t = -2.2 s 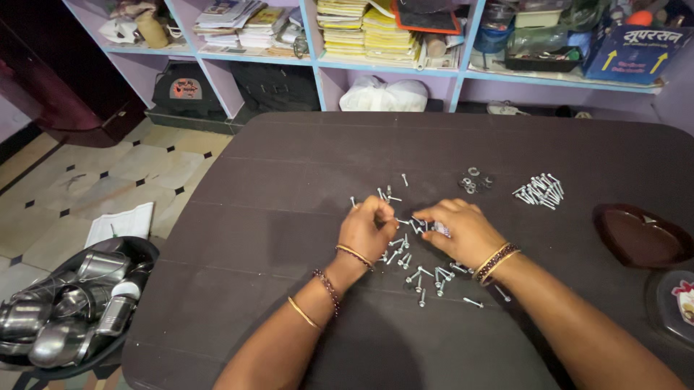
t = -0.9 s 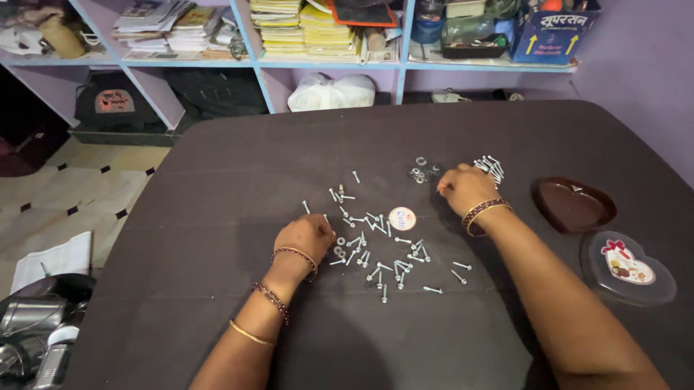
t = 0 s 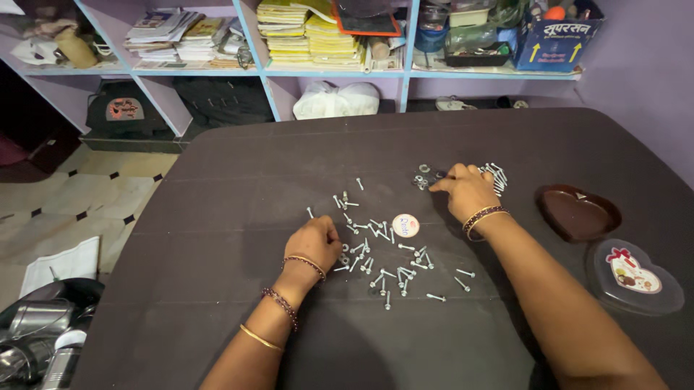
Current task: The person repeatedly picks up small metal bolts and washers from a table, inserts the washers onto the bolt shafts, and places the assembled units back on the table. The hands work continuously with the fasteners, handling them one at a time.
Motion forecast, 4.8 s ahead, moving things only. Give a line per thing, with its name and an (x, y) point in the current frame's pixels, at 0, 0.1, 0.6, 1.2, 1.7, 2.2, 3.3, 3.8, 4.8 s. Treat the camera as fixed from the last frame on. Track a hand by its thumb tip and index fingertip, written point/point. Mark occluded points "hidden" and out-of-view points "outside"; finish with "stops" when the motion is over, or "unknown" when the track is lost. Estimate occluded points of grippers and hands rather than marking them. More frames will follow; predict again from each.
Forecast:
small silver washer: hidden hidden hidden hidden (363, 224) (371, 226) (452, 185) (439, 177) hidden
left hand: (336, 241)/(331, 237) (335, 242)/(331, 239) (336, 236)/(339, 227) (342, 228)/(341, 221) (361, 227)/(359, 219) (361, 229)/(358, 211) (336, 262)/(330, 250) (336, 253)/(336, 242) (355, 226)/(350, 208)
right hand: (454, 194)/(434, 191) (453, 192)/(432, 187) (442, 196)/(417, 181) (451, 202)/(426, 186) (371, 236)/(362, 214) (379, 228)/(371, 210) (458, 182)/(453, 178) (454, 182)/(445, 178) (364, 238)/(358, 221)

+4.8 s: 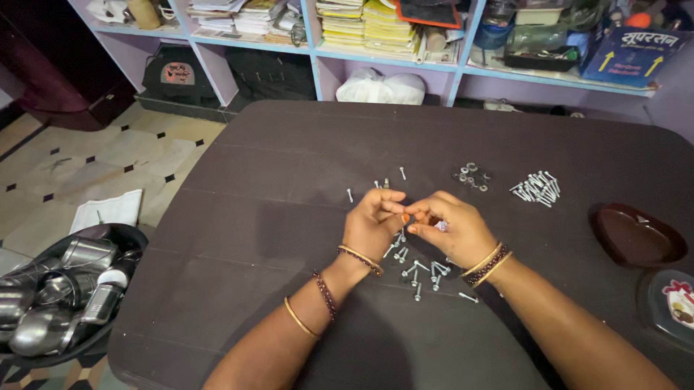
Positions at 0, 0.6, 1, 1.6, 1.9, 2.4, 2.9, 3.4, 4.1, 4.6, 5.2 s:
small silver washer: (408, 216) (461, 193) (490, 190) stops
dark round washer: hidden hidden (420, 219) (420, 213) (443, 200) (513, 166) (485, 189) (489, 179) hidden hidden hidden
left hand: (403, 217)/(401, 198) (377, 198)/(382, 194) (420, 218)/(423, 214) (408, 216)/(413, 214) (394, 212)/(402, 205) (373, 231)/(374, 228) (375, 237)/(371, 230) (384, 225)/(381, 221) (414, 227)/(415, 210) (414, 217)/(414, 222) (413, 225)/(420, 223)
right hand: (412, 230)/(408, 212) (468, 196)/(463, 186) (427, 224)/(422, 215) (431, 221)/(420, 204) (451, 202)/(442, 197) (522, 174)/(516, 164) (490, 195)/(487, 192) (508, 186)/(496, 179) (428, 220)/(426, 220) (434, 219)/(419, 210) (431, 217)/(427, 215)

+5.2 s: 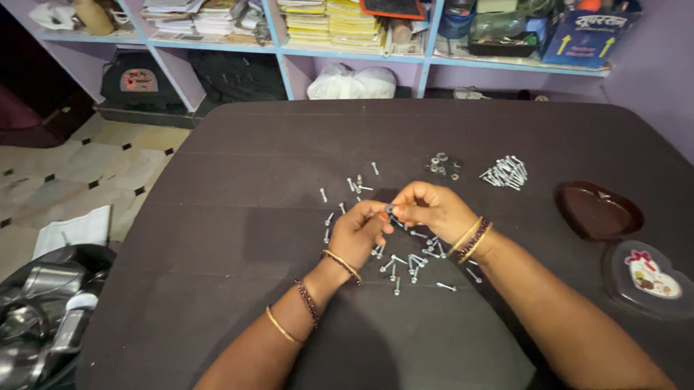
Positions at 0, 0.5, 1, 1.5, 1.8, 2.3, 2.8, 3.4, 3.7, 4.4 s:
grey metal washer: (389, 209) (474, 170) (433, 167) hidden hidden hidden hidden hidden hidden hidden
left hand: (382, 217)/(389, 215) (377, 220)/(383, 214) (380, 220)/(385, 214) (352, 221)/(357, 217) (357, 240)/(355, 228) (361, 224)/(356, 220) (374, 212)/(370, 201) (375, 212)/(369, 198) (376, 211)/(370, 202) (375, 211)/(379, 212)
right hand: (398, 208)/(394, 206) (481, 168)/(479, 164) (440, 169)/(435, 163) (456, 188)/(437, 177) (452, 180)/(439, 164) (399, 213)/(388, 203) (385, 211)/(382, 201) (387, 211)/(380, 208) (388, 215)/(382, 209) (402, 208)/(391, 200)

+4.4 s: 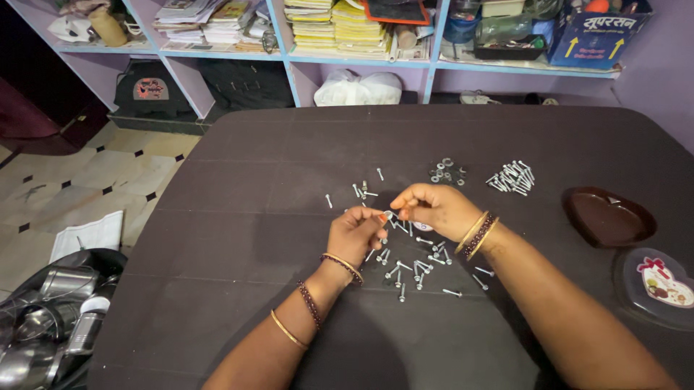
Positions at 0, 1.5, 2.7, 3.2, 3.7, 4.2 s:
small metal washer: hidden hidden (370, 216) (404, 201) (457, 181) (462, 184)
left hand: (379, 218)/(383, 219) (342, 207)/(346, 200) (371, 220)/(364, 211) (371, 221)/(376, 207) (358, 222)/(359, 219) (364, 240)/(361, 234)
right hand: (405, 214)/(394, 206) (458, 186)/(446, 186) (384, 232)/(379, 212) (407, 200)/(408, 196) (463, 180)/(460, 176) (468, 184)/(465, 181)

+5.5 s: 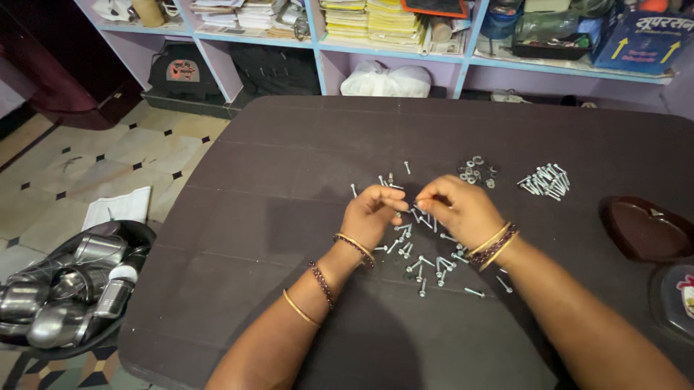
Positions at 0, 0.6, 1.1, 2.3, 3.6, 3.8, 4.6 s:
small metal washer: (414, 206) (490, 175) (515, 170) (495, 183) hidden hidden hidden
left hand: (392, 208)/(400, 195) (383, 210)/(392, 206) (401, 258)/(396, 249) (401, 263)/(393, 256) (405, 206)/(405, 187) (406, 207)/(409, 188) (409, 210)/(407, 191)
right hand: (420, 203)/(424, 199) (501, 176)/(497, 171) (525, 169)/(521, 165) (501, 178)/(498, 177) (424, 214)/(420, 200) (426, 212)/(424, 200) (425, 217)/(423, 203)

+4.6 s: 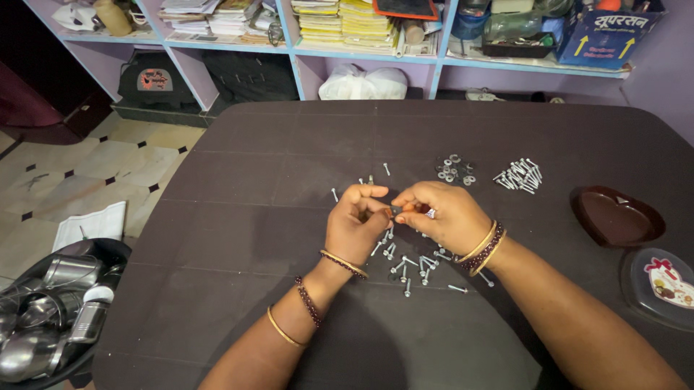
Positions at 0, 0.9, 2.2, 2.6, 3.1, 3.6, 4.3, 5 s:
dark grey washer: (396, 210) (481, 162) hidden hidden hidden hidden hidden hidden
black washer: (396, 276) (396, 276) (396, 276) (392, 275) (398, 206) (396, 205) (393, 205) (397, 209)
left hand: (386, 211)/(383, 192) (381, 210)/(383, 201) (332, 193)/(332, 189) (351, 206)/(357, 200) (379, 213)/(381, 204) (390, 211)/(389, 211) (384, 211)/(389, 211) (389, 213)/(394, 213)
right hand: (402, 218)/(400, 204) (486, 161)/(485, 158) (427, 225)/(429, 217) (393, 288)/(388, 274) (405, 200)/(402, 204) (404, 202)/(400, 207) (405, 204)/(399, 200) (407, 204)/(398, 201)

